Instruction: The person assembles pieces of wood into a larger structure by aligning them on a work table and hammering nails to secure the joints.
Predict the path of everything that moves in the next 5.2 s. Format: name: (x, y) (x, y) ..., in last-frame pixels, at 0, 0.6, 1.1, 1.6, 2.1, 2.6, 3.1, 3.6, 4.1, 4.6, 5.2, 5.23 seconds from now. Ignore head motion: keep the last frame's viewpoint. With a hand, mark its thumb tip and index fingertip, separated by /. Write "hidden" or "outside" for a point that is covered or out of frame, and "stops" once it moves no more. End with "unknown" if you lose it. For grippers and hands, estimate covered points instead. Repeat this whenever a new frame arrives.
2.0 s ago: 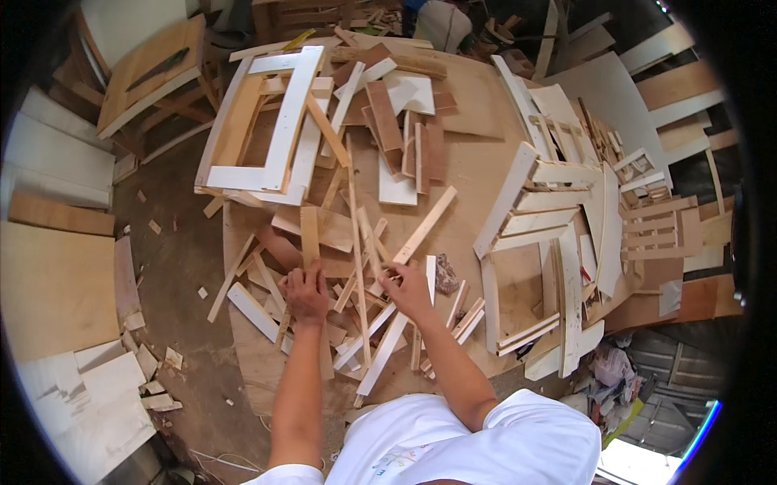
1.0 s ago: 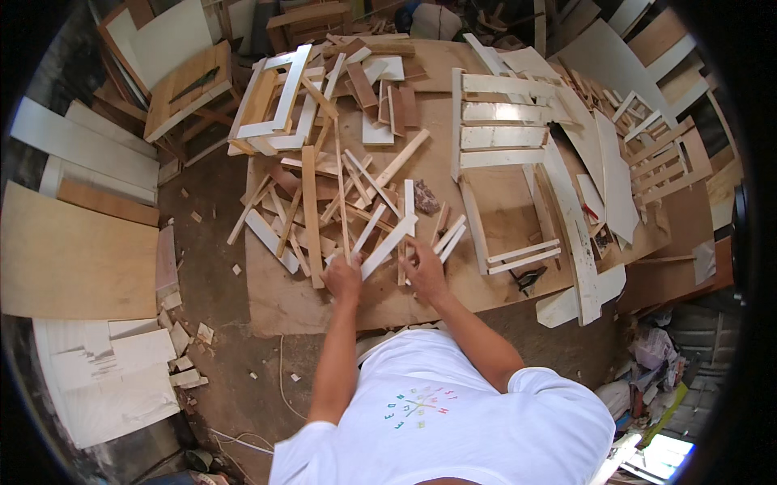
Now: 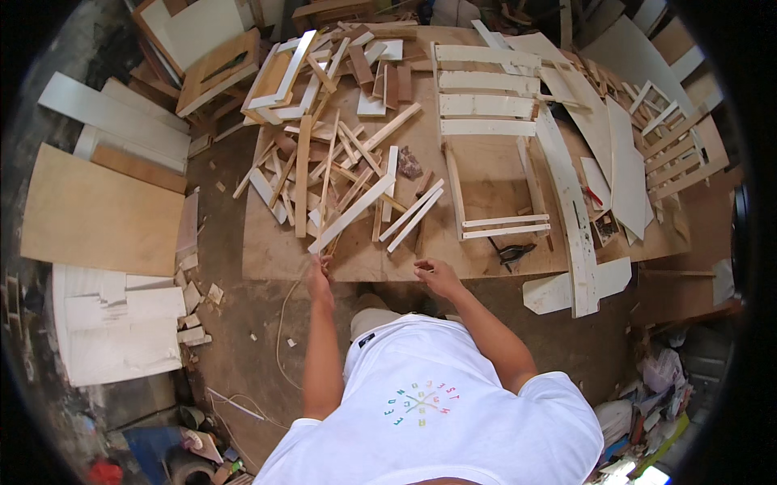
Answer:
thin white wooden strip: (415, 219) (418, 222) (418, 214) (403, 224) (396, 237) (410, 220) (501, 215) (502, 204) (508, 205) (504, 208) (428, 169) (427, 169)
thin white-edged wooden strip: (412, 210) (414, 212) (416, 210) (404, 217) (395, 230) (397, 220) stops
long thin wooden stick: (328, 179) (317, 165) (317, 165) (317, 165) (317, 165) (317, 165) hidden hidden hidden hidden hidden hidden
left hand: (313, 256)/(329, 257) (329, 269)/(319, 252) (362, 255)/(363, 244) (366, 256)/(367, 262) (355, 267)/(359, 277) (364, 245)/(359, 260) (449, 215)/(445, 217) (458, 211)/(448, 213) (459, 219)/(453, 209) (454, 222)/(454, 211) (410, 209)/(400, 208) (410, 212)/(399, 209)
right hand: (416, 271)/(416, 265) (412, 219)/(441, 215) (417, 200)/(440, 202) (401, 206)/(427, 202) (410, 215)/(431, 209) (447, 227)/(457, 222) (525, 218)/(531, 216) (532, 206)/(534, 207) (532, 208)/(534, 210) (528, 209)/(530, 211) (516, 204)/(522, 192) (514, 205)/(520, 193)

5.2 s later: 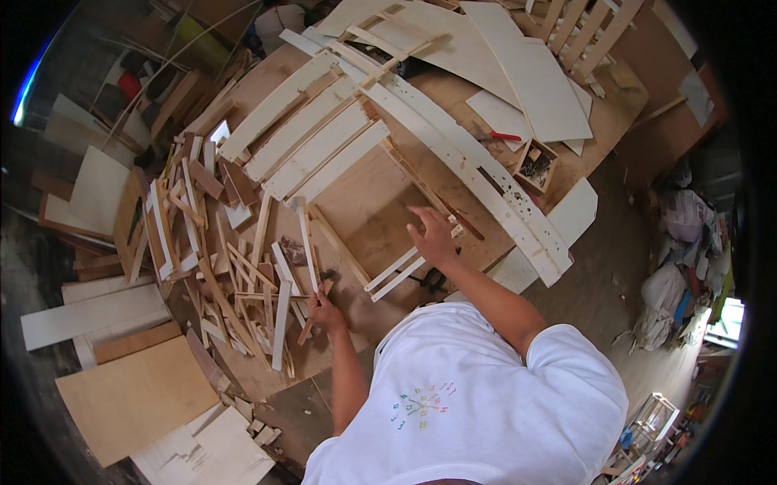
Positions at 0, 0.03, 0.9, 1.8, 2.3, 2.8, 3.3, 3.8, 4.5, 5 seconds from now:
thin white wooden strip: (308, 251) (308, 251) (324, 259) stops
short wide white board: (221, 338) (221, 338) (221, 338) (221, 338) (221, 338) (221, 338) (224, 344) (262, 390) (366, 371) (401, 253)
left hand: (323, 288)/(317, 289) (325, 289)/(317, 290) (351, 347)/(350, 336) (320, 397)/(318, 394) (277, 395)/(281, 392) (248, 360)/(251, 355) (240, 340)/(246, 332) (256, 372)/(258, 363) (328, 350)/(332, 342) (365, 273)/(363, 265)
right hand: (411, 227)/(412, 208) (410, 229)/(411, 210) (379, 308)/(374, 301) (324, 401)/(317, 396) (268, 364)/(267, 363) (267, 358)/(267, 347) (262, 343)/(267, 345) (308, 380)/(313, 379) (412, 366)/(425, 354) (450, 236)/(455, 220)

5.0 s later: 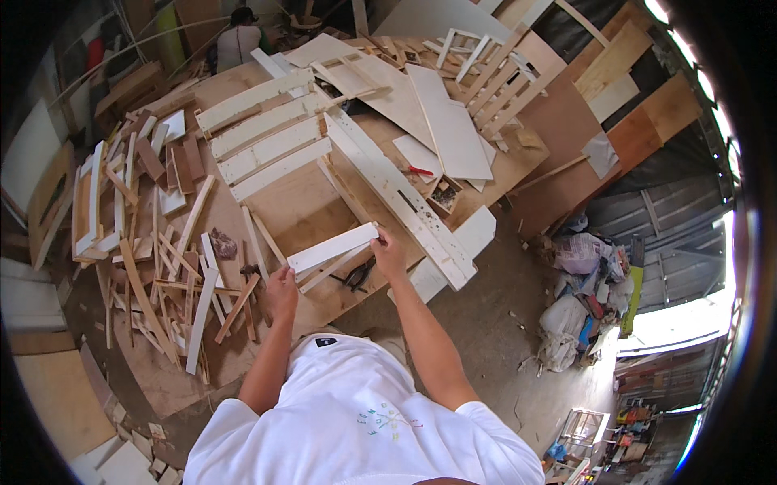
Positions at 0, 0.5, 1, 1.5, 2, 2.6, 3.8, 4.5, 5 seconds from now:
thin white-edged wooden strip: (238, 308) (238, 308) (238, 308) (238, 308) (238, 306) (238, 318) (229, 337) stops
short wide white board: (333, 247) (326, 238) (319, 241) (240, 258) (230, 257) stops
left hand: (291, 271)/(288, 266) (299, 268)/(289, 263) (281, 279)/(272, 276) (245, 307)/(243, 303) (240, 308)/(230, 309) (232, 345)/(230, 338) (221, 344)/(211, 334) (203, 341)/(198, 334) (184, 289)/(175, 293)
right hand: (374, 241)/(378, 229) (363, 231)/(365, 219) (354, 240)/(359, 222) (305, 242)/(306, 230) (306, 290)/(302, 279) (288, 374)/(282, 365) (240, 330)/(242, 316) (251, 342)/(258, 338) (276, 329)/(277, 332)

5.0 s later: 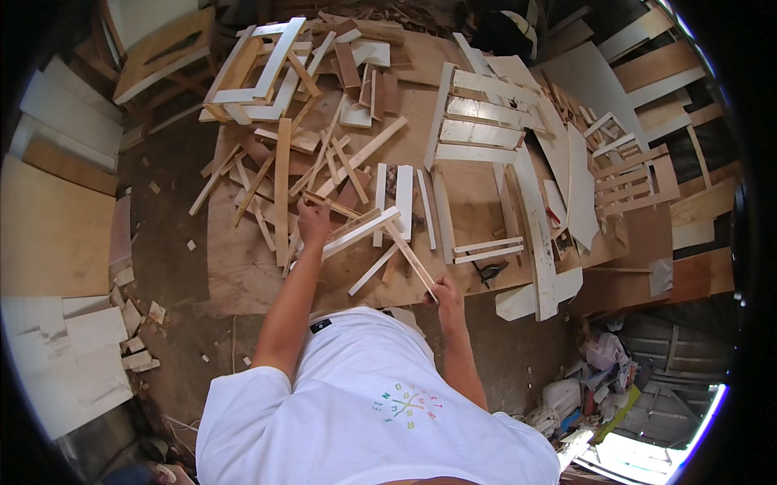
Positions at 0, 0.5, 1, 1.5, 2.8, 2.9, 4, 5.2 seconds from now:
white-faced wooden batten: (410, 257) (395, 199) (322, 215) (331, 217) (358, 191) (360, 189) (337, 213) (349, 178)
narrow white-edged batten: (331, 205) (320, 194) (305, 223) (319, 223) (348, 191) (349, 189) (326, 220) (342, 187)
slim white wooden stick: (339, 233) (339, 233) (339, 233) (339, 233) (337, 239) (336, 239) (338, 236) (365, 174)
left hand: (328, 203)/(310, 201) (291, 189)/(282, 180) (265, 218)/(256, 199) (279, 213)/(261, 195) (308, 257)/(308, 244) (306, 255)/(304, 242) (299, 226)/(287, 210) (310, 285)/(302, 268)
right hand: (435, 285)/(431, 288) (420, 254)/(419, 245) (381, 237)/(378, 228) (394, 237)/(383, 233) (397, 215)/(396, 213) (398, 215)/(396, 213) (390, 238)/(388, 234) (374, 233)/(380, 223)

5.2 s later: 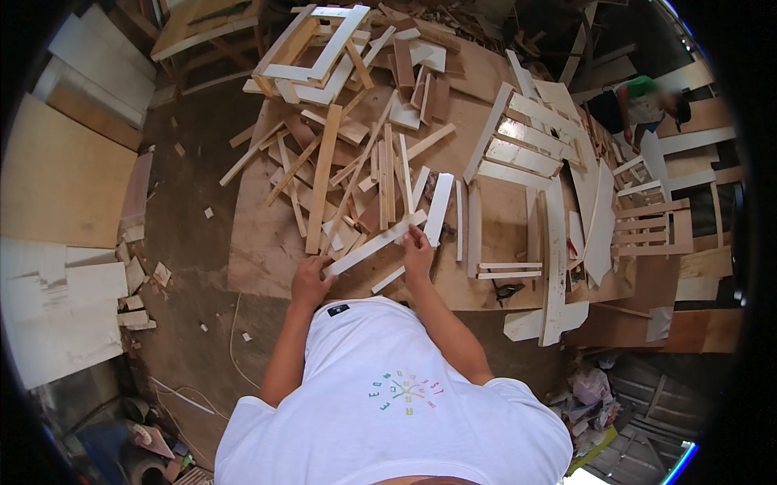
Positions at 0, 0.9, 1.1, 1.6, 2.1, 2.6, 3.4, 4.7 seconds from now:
long white wooden slat: (375, 244) (370, 256) (376, 258) (458, 268) (502, 251) (495, 248) (535, 263) (518, 241)
slatted wooden chair frame: (514, 182) (514, 182) (514, 182) (514, 182) (514, 182) (514, 182) (514, 182) (486, 170)
left hand: (333, 276)/(328, 258) (310, 285)/(309, 269) (322, 281)/(322, 268) (408, 267)/(410, 259) (456, 249)/(449, 241) (446, 250)/(441, 244) (492, 293)/(491, 283) (427, 245)/(415, 246)
right hand: (405, 234)/(411, 224) (410, 241)/(416, 234) (428, 243)/(433, 233) (503, 272)/(505, 267) (537, 256)/(537, 255) (530, 252)/(527, 253) (545, 254)/(541, 252) (513, 246)/(512, 237)

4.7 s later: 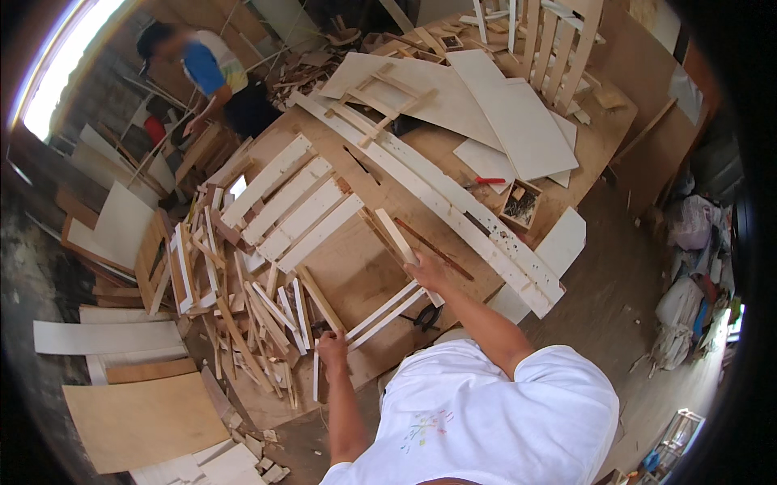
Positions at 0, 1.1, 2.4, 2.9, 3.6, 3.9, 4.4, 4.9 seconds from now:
long white wooden slat: (408, 256) (430, 256) (430, 256) (430, 256) (430, 256) (431, 254) (416, 252) (406, 244)
white T-shaped saw fence: (431, 189) (431, 189) (443, 215) (450, 210) stops
dark brown stick: (435, 249) (435, 249) (435, 249) (435, 249) (435, 249) (435, 249) (430, 244) (418, 240)
left hand: (339, 330)/(335, 336) (448, 356)/(446, 355) (448, 343)/(444, 340) (454, 340)/(450, 337) (453, 344)/(442, 346) (474, 292)/(460, 283) (463, 273)/(446, 267) (450, 269)/(439, 258)
right hand: (405, 267)/(410, 252) (558, 304)/(565, 294) (560, 256)/(561, 244) (565, 250)/(568, 239) (561, 246)/(565, 240) (554, 252)/(572, 235) (559, 246)/(571, 233) (564, 246)/(569, 235)

